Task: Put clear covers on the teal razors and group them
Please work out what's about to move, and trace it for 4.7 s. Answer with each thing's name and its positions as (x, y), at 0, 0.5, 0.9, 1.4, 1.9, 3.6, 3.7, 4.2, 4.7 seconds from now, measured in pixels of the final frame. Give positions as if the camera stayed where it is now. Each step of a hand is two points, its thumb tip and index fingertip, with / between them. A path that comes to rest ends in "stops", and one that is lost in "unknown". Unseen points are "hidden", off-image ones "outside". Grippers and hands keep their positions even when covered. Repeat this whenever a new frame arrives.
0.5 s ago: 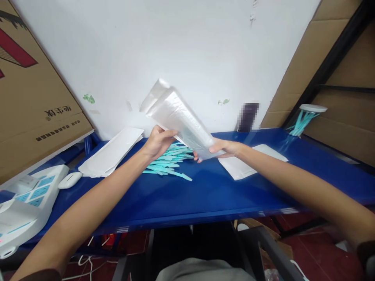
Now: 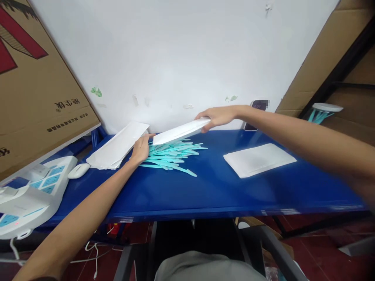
white padded envelope: (180, 131) (180, 128) (205, 120) (231, 112) (217, 124) (250, 161) (251, 157) (229, 137) (182, 126)
white padded envelope: (260, 159) (260, 159) (260, 159) (260, 159) (260, 159) (260, 159) (270, 162) (240, 150) (189, 130)
left hand: (148, 133)/(156, 135) (152, 138)/(159, 141) (158, 143)/(161, 141) (159, 141)/(161, 140) (149, 130)/(156, 129) (135, 128)/(134, 143) (141, 129)/(141, 143) (155, 135)/(159, 136) (154, 142)/(158, 143)
right hand: (202, 133)/(196, 126) (195, 121)/(192, 116) (215, 112)/(214, 112) (240, 95)/(243, 99) (232, 126)/(226, 131) (261, 164)/(251, 153) (259, 160)/(253, 155) (235, 145)/(228, 142) (181, 127)/(188, 121)

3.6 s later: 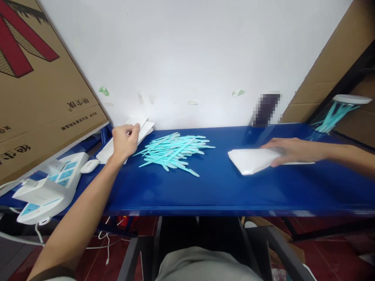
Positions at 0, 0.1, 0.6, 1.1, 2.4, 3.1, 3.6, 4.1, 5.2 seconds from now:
white padded envelope: (258, 159) (259, 156) (234, 135) (185, 123) (185, 126) (210, 123) (200, 127) (227, 122) (230, 128)
white padded envelope: (275, 163) (279, 161) (243, 149) (189, 128) (189, 130) (211, 129) (202, 133) (228, 128) (234, 125)
left hand: (139, 125)/(138, 140) (145, 127)/(145, 141) (159, 132)/(163, 134) (158, 140)/(163, 141) (158, 140)/(164, 141) (163, 142)/(164, 137) (163, 141)/(165, 139) (158, 137)/(163, 139) (148, 137)/(152, 137)
right hand: (270, 163)/(259, 151) (267, 159)/(261, 154) (241, 142)/(233, 140) (184, 125)/(192, 118) (178, 121)/(185, 119) (219, 128)/(217, 124) (206, 132)/(205, 130) (235, 126)/(231, 125) (236, 131)/(236, 131)

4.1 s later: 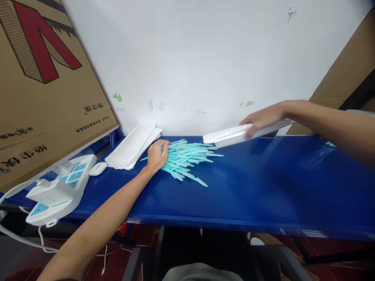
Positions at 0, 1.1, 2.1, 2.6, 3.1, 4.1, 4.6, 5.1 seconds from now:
white padded envelope: (237, 132) (238, 138) (132, 141) (138, 145) (134, 146) stops
bunch of teal razors: hidden hidden hidden hidden hidden (196, 184) (196, 186) (188, 183)
left hand: (167, 142)/(171, 145) (158, 143)/(162, 142) (137, 132)/(132, 126) (147, 144)/(136, 132) (165, 171)/(172, 161) (190, 186)/(192, 181) (191, 189)/(195, 181) (185, 185)/(186, 168)
right hand: (245, 136)/(240, 135) (244, 141)/(244, 140) (222, 153)/(221, 153) (232, 152)/(231, 153) (203, 185)/(205, 183) (212, 171)/(198, 164) (202, 156)/(197, 157) (190, 176)/(186, 168)

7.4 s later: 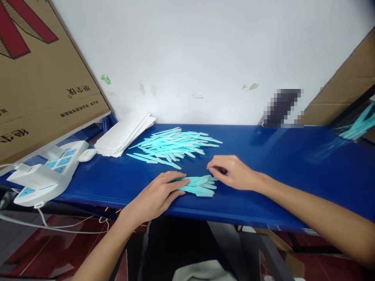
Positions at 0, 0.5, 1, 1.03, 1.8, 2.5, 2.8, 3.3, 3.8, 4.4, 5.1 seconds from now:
bunch of teal razors: (196, 185) (192, 182) (184, 180) (184, 180) (184, 177) (184, 172) (183, 169) (188, 171) (188, 173) (187, 167) (205, 126)
clear razor covers: hidden hidden hidden hidden hidden hidden hidden hidden hidden (194, 155) (228, 157)
left hand: (184, 191)/(195, 182) (180, 185)/(191, 181) (180, 183)/(187, 172) (180, 183)/(187, 172) (180, 177)/(184, 172) (183, 175)/(184, 171) (181, 174)/(182, 176) (189, 175)/(190, 172) (189, 175)/(185, 179) (179, 172)/(174, 180) (197, 129)/(194, 137)
right hand: (211, 169)/(210, 173) (205, 188)/(197, 171) (203, 185)/(194, 177) (203, 185)/(194, 178) (206, 176)/(196, 175) (205, 165)/(198, 160) (196, 157)/(196, 158) (200, 155)/(200, 162) (198, 158)/(202, 164) (217, 132)/(223, 140) (222, 141)/(225, 150)

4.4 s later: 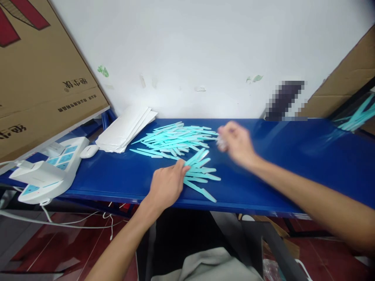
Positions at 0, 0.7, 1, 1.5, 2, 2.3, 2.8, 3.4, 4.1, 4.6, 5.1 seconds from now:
bunch of teal razors: (195, 160) (215, 119) (209, 122) (216, 112) (248, 106) (257, 111) (263, 133) (262, 138) stops
bunch of teal razors: (199, 178) (199, 178) (199, 178) (199, 178) (199, 178) (199, 178) (196, 174) (200, 183) (200, 177) (197, 175) (198, 170)
clear razor covers: (221, 143) (235, 150) stops
left hand: (186, 166)/(179, 174) (203, 122)/(199, 131) (199, 132)/(196, 134) (206, 126)/(207, 124) (225, 130)/(227, 114) (227, 137)/(230, 121) (186, 181)/(191, 167) (187, 183)/(187, 181) (187, 182)/(186, 180) (186, 181)/(184, 179) (184, 173)/(186, 174)
right hand: (224, 125)/(229, 133) (226, 135)/(229, 144) (228, 132)/(228, 145) (222, 133)/(220, 143) (230, 116)/(235, 129) (248, 110)/(247, 121) (256, 133)/(262, 140) (263, 125)/(271, 132) (217, 182)/(221, 171) (203, 181)/(202, 174) (205, 173)/(200, 168)

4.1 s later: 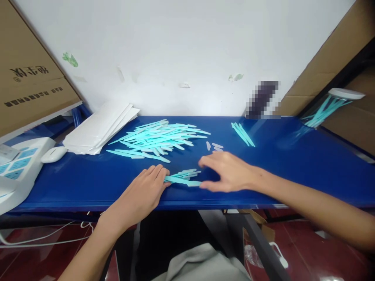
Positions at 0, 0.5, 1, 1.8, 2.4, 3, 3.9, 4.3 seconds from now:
bunch of teal razors: (182, 178) (179, 176) (180, 170) (176, 175) (180, 168) stops
teal razor: hidden hidden hidden (183, 186) (183, 186) (198, 125) (170, 154) (170, 154)
left hand: (169, 184)/(169, 181) (169, 182)/(167, 180) (167, 174)/(170, 174) (169, 183)/(168, 174) (166, 178)/(170, 173) (175, 173)/(169, 174) (173, 173)/(174, 165) (171, 173)/(173, 166)
right hand: (200, 181)/(204, 169) (187, 181)/(186, 173) (188, 173)/(183, 167) (185, 179)/(174, 169) (191, 165)/(192, 164) (206, 134)/(208, 136) (190, 160)/(181, 159) (189, 159)/(197, 169)

